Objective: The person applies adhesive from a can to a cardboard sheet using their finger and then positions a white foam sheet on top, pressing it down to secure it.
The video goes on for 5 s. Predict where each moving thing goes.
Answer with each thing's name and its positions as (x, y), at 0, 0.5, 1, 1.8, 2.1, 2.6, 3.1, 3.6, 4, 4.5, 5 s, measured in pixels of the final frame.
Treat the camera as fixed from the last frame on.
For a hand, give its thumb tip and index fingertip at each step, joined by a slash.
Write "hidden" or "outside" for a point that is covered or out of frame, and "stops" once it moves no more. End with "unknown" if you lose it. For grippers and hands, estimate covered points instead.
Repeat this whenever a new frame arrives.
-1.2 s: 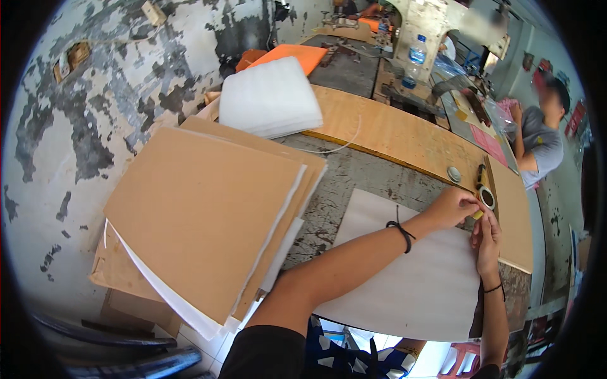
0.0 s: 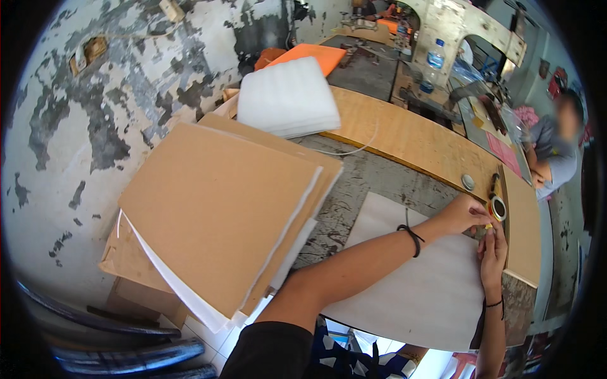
left hand: (489, 221)/(488, 222) (480, 222)/(478, 220) (484, 217)/(484, 221) (485, 221)/(485, 224) (482, 221)/(478, 224) (482, 220)/(479, 221) (481, 212)/(478, 214) (477, 212)/(474, 215) (477, 212)/(478, 213) stops

